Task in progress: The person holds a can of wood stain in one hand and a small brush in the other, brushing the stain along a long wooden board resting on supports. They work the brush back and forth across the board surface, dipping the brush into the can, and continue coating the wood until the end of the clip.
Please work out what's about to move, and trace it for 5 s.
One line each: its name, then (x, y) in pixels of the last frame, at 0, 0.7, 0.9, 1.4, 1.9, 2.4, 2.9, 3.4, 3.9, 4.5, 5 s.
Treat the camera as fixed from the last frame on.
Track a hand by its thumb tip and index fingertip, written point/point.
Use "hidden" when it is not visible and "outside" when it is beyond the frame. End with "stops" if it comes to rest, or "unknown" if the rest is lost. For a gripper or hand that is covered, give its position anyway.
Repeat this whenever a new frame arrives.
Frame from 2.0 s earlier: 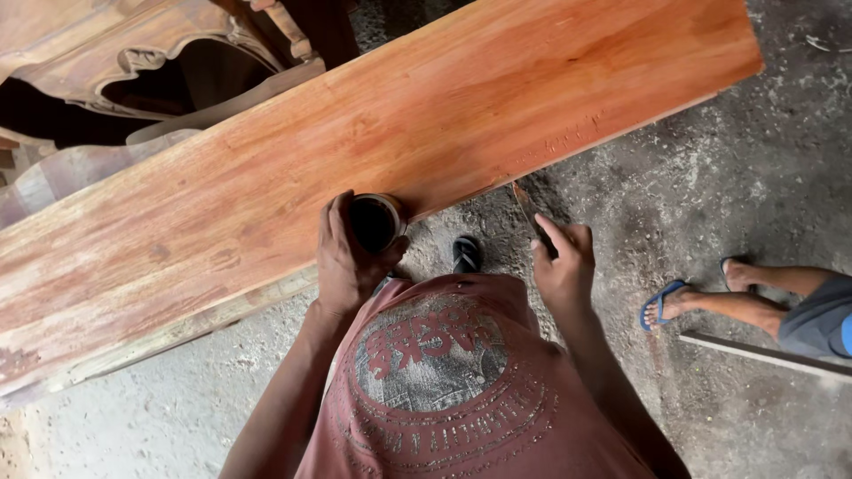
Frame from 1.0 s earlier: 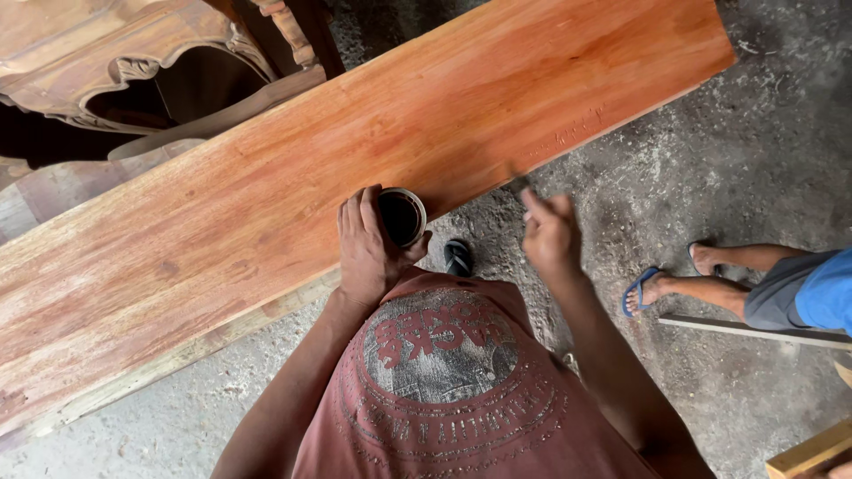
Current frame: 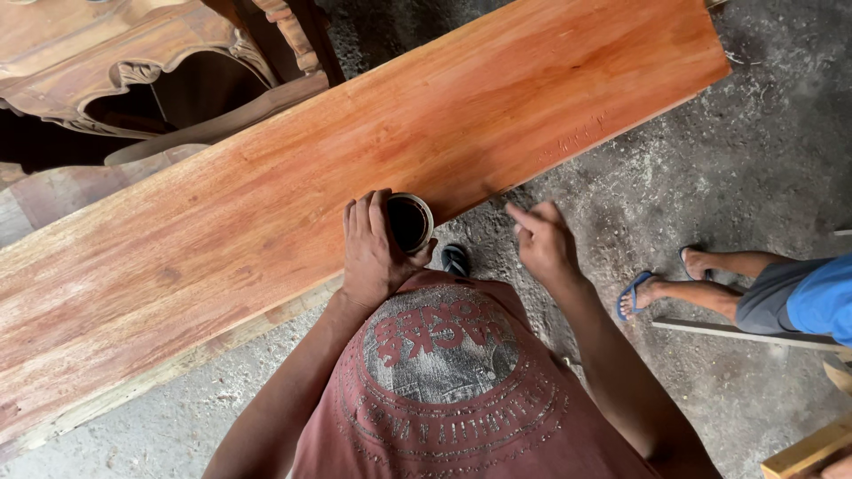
small open stain can: (406, 224) (407, 226) (407, 228) (409, 229) (410, 228) (410, 228) (401, 236) (430, 239) (436, 240) (432, 227) (442, 204)
small thin brush-like applicator: (506, 205) (512, 158) (521, 167) (577, 155) (583, 168) (530, 194) (512, 210) (440, 232) (457, 238) (473, 248) (586, 187)
left hand: (428, 240)/(384, 188) (428, 245)/(383, 192) (428, 249)/(383, 195) (432, 250)/(388, 194) (433, 248)/(389, 193) (433, 248)/(389, 192) (415, 272)/(372, 208) (430, 273)/(413, 203) (433, 271)/(418, 201) (432, 260)/(407, 194) (456, 239)/(419, 163)
right hand: (524, 220)/(516, 200) (521, 182)/(521, 163) (525, 193)/(517, 180) (585, 174)/(586, 149) (589, 189)/(587, 167) (547, 211)/(538, 187) (541, 233)/(531, 214) (453, 251)/(448, 226) (477, 231)/(474, 230) (509, 250)/(506, 244) (605, 214)/(606, 207)

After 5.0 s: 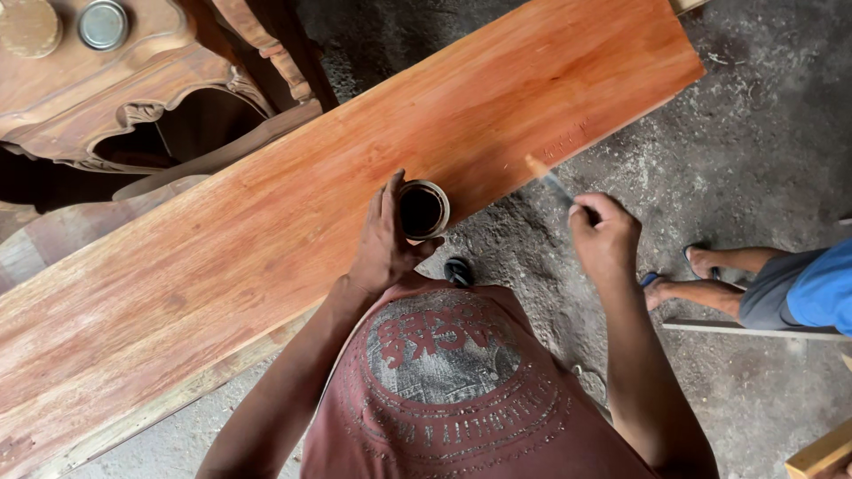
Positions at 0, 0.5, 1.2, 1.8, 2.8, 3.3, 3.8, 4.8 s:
small thin brush-like applicator: (555, 186) (579, 166) (545, 180) (523, 187) (553, 175) (577, 166) (548, 171) (556, 168)
right hand: (575, 210)/(576, 203) (595, 186)/(592, 170) (567, 197)/(562, 181) (541, 211)/(534, 191) (561, 205)/(560, 190) (586, 177)/(583, 179) (567, 192)/(563, 178) (573, 185)/(567, 185)

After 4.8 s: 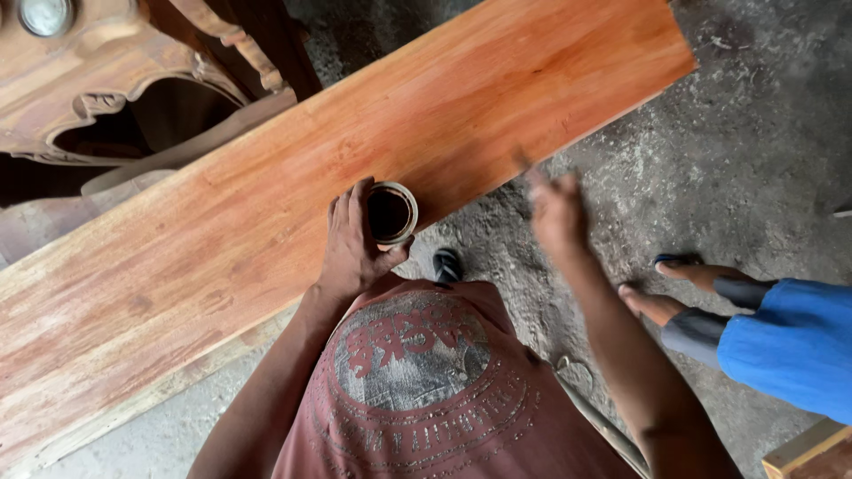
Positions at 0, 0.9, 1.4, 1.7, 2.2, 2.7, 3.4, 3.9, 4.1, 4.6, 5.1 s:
small thin brush-like applicator: (528, 169) (555, 167) (561, 158) (513, 185) (566, 149) (575, 152) (535, 171) (539, 169) (550, 155) (527, 162) (555, 155)
right hand: (545, 188)/(540, 187) (558, 195)/(549, 174) (557, 168)/(548, 172) (533, 199)/(530, 184) (563, 175)/(567, 148) (586, 187)/(581, 168) (550, 208)/(542, 189) (552, 190)/(541, 173) (560, 189)/(554, 164) (548, 185)/(537, 164) (560, 189)/(550, 155)

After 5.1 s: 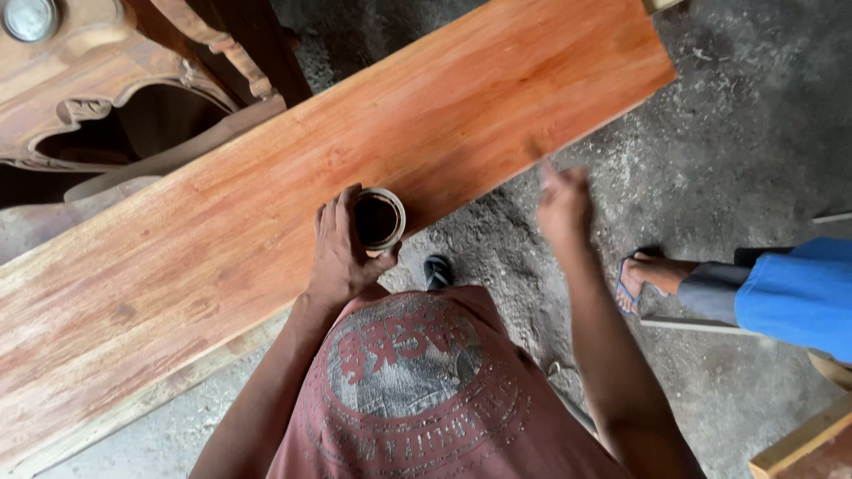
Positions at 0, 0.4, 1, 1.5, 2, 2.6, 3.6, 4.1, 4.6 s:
small open stain can: (377, 220) (376, 217) (375, 221) (378, 219) (377, 218) (376, 218) (373, 218) (369, 220) (351, 255)
small thin brush-like applicator: (542, 161) (520, 171) (565, 151) (560, 176) (573, 172) (573, 151) (576, 150) (539, 151) (477, 189)
left hand: (395, 245)/(354, 185) (396, 247)/(353, 185) (391, 248)/(351, 186) (397, 248)/(355, 186) (394, 244)/(353, 185) (393, 246)/(352, 184) (394, 245)/(350, 186) (391, 251)/(347, 189) (350, 284)/(313, 228)
right hand: (547, 195)/(538, 162) (540, 197)/(532, 176) (561, 174)/(569, 149) (561, 190)/(559, 180) (576, 188)/(580, 181) (584, 172)/(581, 156) (570, 175)/(565, 156) (548, 159)/(544, 142) (498, 210)/(496, 196)

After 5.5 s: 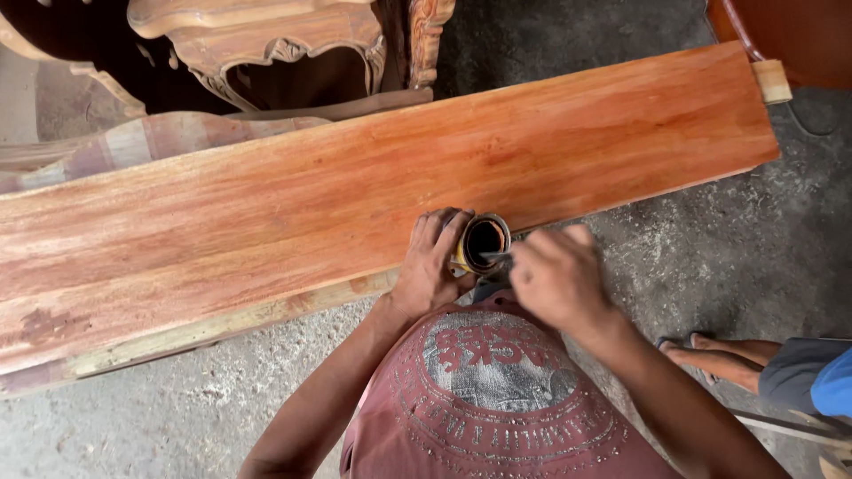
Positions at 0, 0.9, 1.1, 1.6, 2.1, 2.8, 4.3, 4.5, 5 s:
small open stain can: (483, 243) (674, 168) (665, 161) (661, 167) stops
small thin brush-like applicator: (499, 258) (740, 188) (771, 177) (774, 170) (745, 172) (731, 178) (748, 187) (730, 191) (738, 175)
left hand: (470, 277)/(467, 210) (673, 199)/(663, 139) (676, 185)/(652, 134) (675, 183)/(649, 138) (675, 185)/(646, 141) (667, 188)/(640, 143) (670, 188)/(644, 143) stops
right hand: (517, 255)/(510, 249) (769, 207)/(766, 199) (791, 199)/(788, 184) (782, 191)/(782, 174) (755, 199)/(755, 180) (746, 201)/(746, 183) (751, 214)/(748, 202) (756, 211)/(752, 195) (741, 201)/(738, 186)

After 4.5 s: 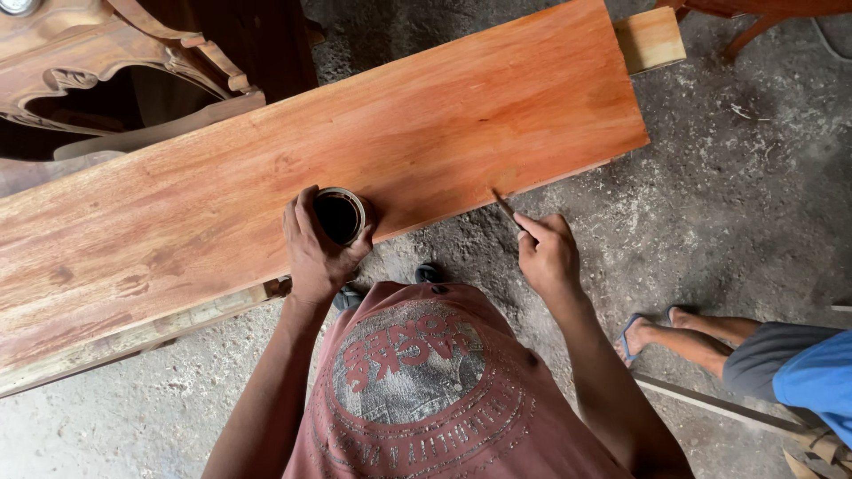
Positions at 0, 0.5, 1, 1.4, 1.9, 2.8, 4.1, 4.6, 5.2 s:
small open stain can: (339, 217) (338, 217) (339, 216) (339, 216) (340, 216) (340, 218) (320, 253) (181, 378) outside
small thin brush-like applicator: (507, 208) (523, 185) (533, 190) (526, 204) (513, 191) (559, 174) (493, 199) (272, 307) hidden
left hand: (370, 229)/(312, 186) (371, 231)/(311, 188) (370, 228)/(312, 186) (371, 230)/(314, 186) (371, 228)/(313, 186) (373, 230)/(313, 188) (353, 271)/(286, 230) (224, 382)/(133, 370) outside
right hand: (535, 230)/(532, 210) (527, 216)/(524, 198) (541, 221)/(543, 200) (544, 230)/(543, 208) (527, 223)/(525, 197) (561, 204)/(561, 185) (502, 224)/(499, 207) (308, 317)/(283, 305) outside

